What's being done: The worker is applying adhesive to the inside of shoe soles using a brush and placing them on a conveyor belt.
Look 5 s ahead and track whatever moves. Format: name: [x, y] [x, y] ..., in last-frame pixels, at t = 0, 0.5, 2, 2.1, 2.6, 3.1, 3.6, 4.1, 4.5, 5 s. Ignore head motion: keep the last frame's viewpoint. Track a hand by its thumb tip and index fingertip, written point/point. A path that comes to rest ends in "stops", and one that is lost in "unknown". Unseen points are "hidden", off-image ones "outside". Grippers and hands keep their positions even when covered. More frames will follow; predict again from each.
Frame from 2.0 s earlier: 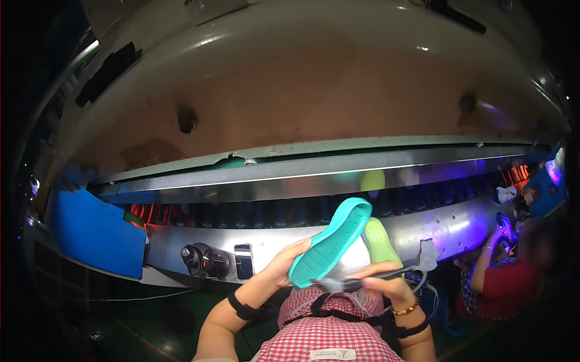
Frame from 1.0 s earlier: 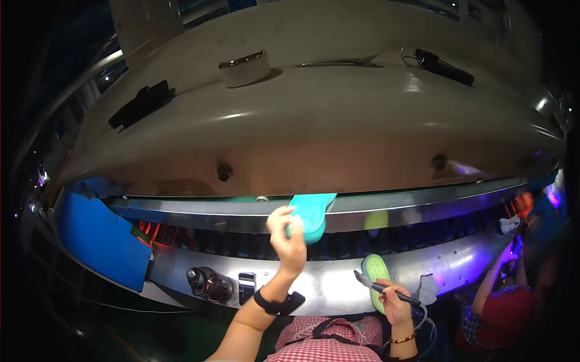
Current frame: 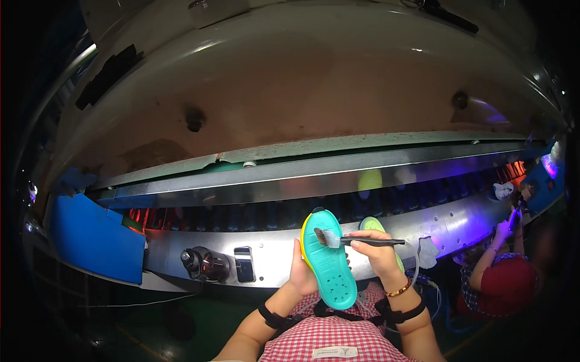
black-handled glue brush with tube: [353, 241] [339, 235] [356, 271] [354, 266] [354, 276] [370, 284] [371, 290] [338, 302] [340, 298] [349, 257]
turquoise shoe sole with yellow edge: [328, 260] [332, 257] [283, 225] [284, 224] [345, 224] [338, 256] [316, 251] [297, 243] [293, 244] [289, 213]
left hand: [293, 240]/[338, 238] [298, 239]/[330, 232] [236, 220]/[292, 203] [236, 221]/[293, 204] [302, 234]/[327, 230] [313, 249]/[333, 251] [274, 243]/[300, 239] [258, 228]/[307, 220] [247, 227]/[303, 213] [253, 229]/[301, 210]
right hand: [353, 245]/[351, 235] [331, 241]/[330, 230] [353, 279]/[346, 267] [355, 275]/[349, 262] [350, 279]/[343, 269] [370, 290]/[357, 288] [367, 297]/[359, 290] [335, 304]/[330, 296] [339, 304]/[333, 293] [351, 266]/[346, 255]

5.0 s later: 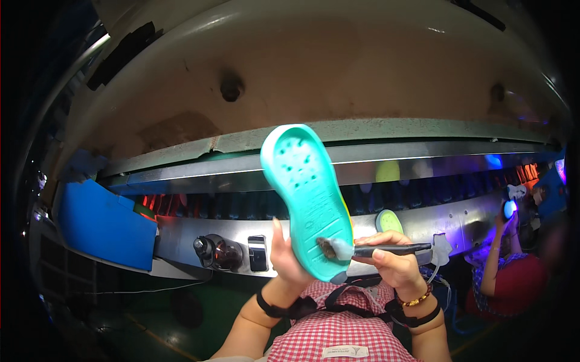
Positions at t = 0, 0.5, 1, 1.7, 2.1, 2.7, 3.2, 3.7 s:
black-handled glue brush with tube: [370, 250] [360, 268] [366, 289] [386, 271] [389, 267] [361, 236] [379, 220] [353, 250]
turquoise shoe sole with yellow edge: [310, 203] [314, 196] [343, 206] [351, 247] [339, 240] [347, 230] [343, 232] [334, 231]
left hand: [272, 218]/[322, 200] [278, 210]/[320, 195] [304, 206]/[342, 209] [338, 239]/[353, 238] [322, 234]/[337, 230] [334, 229]/[346, 222] [329, 229]/[341, 222] [320, 225]/[335, 223]
right hand: [372, 259]/[366, 247] [358, 276]/[352, 264] [360, 301]/[353, 294] [388, 276]/[373, 272] [387, 273]/[378, 264] [350, 234]/[349, 240] [376, 212]/[373, 218] [350, 252]/[348, 242]

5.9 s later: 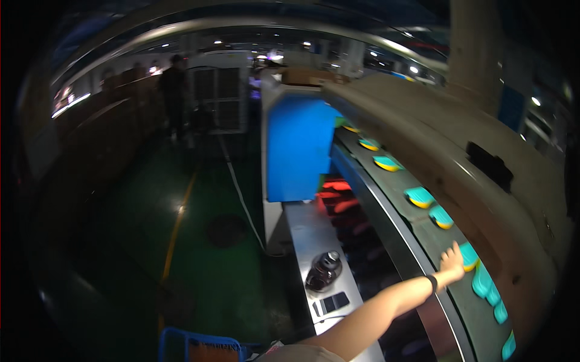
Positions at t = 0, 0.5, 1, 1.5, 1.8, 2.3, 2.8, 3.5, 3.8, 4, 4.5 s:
turquoise shoe sole with yellow edge: [468, 256] hidden hidden hidden hidden [502, 341] [502, 341] [462, 345] outside outside outside
left hand: [452, 258]/[449, 241] [468, 271]/[464, 263] [433, 287]/[438, 273] [482, 339]/[498, 324] unknown

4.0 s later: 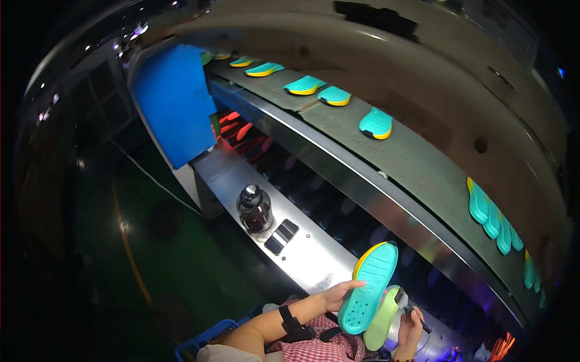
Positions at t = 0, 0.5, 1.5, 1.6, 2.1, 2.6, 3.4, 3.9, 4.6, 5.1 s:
black-handled glue brush with tube: [413, 314] [411, 314] [405, 297] [408, 290] [375, 325] [408, 285] [390, 319] [386, 323] [395, 319] [387, 329]
turquoise shoe sole with yellow edge: [368, 287] [362, 295] [389, 295] [389, 293] [369, 282] [394, 297] [391, 273] [382, 253] [391, 255] [417, 294]
left hand: [365, 279]/[384, 283] [348, 269]/[374, 279] [370, 259]/[397, 282] [368, 259]/[397, 281] [349, 249]/[375, 268] [394, 255]/[408, 270] [362, 234]/[397, 263] [341, 215]/[391, 232] [352, 217]/[397, 234] [380, 277]/[390, 285]
right hand: [415, 314]/[416, 307] [417, 313]/[418, 306] [405, 299]/[408, 290] [407, 291]/[409, 283] [370, 327]/[374, 317] [405, 284]/[406, 275] [382, 321]/[387, 309] [380, 327]/[386, 317] [384, 327]/[388, 316] [379, 336]/[382, 325]

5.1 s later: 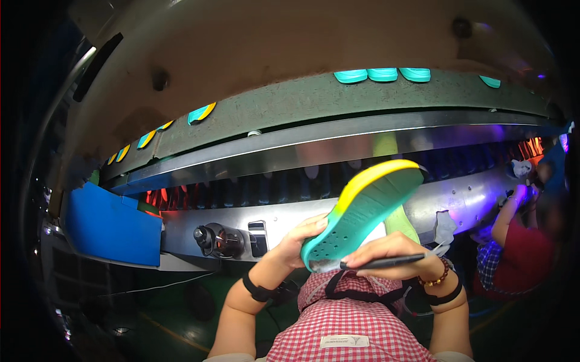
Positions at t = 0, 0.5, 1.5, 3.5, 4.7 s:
black-handled glue brush with tube: [367, 263] [389, 255] [347, 281] [364, 269] [380, 242]
turquoise shoe sole with yellow edge: [362, 214] [354, 235] [301, 221] [357, 217] [348, 211]
left hand: [319, 222]/[344, 215] [321, 226]/[345, 227] [261, 209]/[314, 193] [326, 209]/[348, 210] [324, 209]/[343, 208]
right hand: [366, 275]/[357, 265] [389, 269]/[378, 262] [346, 279]/[342, 272] [364, 277]/[349, 271] [381, 250]/[376, 241]

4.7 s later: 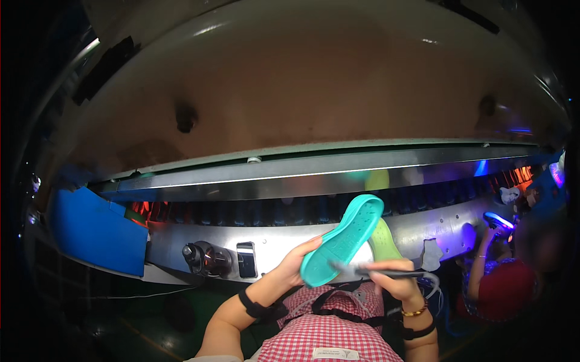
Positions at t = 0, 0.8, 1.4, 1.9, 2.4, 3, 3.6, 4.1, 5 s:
black-handled glue brush with tube: [373, 271] [412, 258] [405, 244] [356, 230] [362, 240] [362, 265] [364, 255] [356, 281] [373, 283]
turquoise shoe sole with yellow edge: hidden hidden [301, 227] [339, 250] [330, 254] [298, 222] [298, 205] [356, 234] [325, 241]
left hand: [319, 238]/[337, 237] [331, 123]/[321, 113] [272, 236]/[316, 224] [300, 230]/[337, 223] [291, 229]/[339, 225] [251, 214]/[310, 198] [253, 209]/[308, 192] [319, 235]/[341, 236] [282, 240]/[309, 234]
right hand: [374, 279]/[369, 271] [416, 265]/[415, 253] [407, 248]/[405, 236] [346, 231]/[347, 219] [355, 246]/[355, 233] [357, 270]/[355, 258] [364, 261]/[359, 247] [351, 291]/[342, 282] [369, 291]/[362, 280]

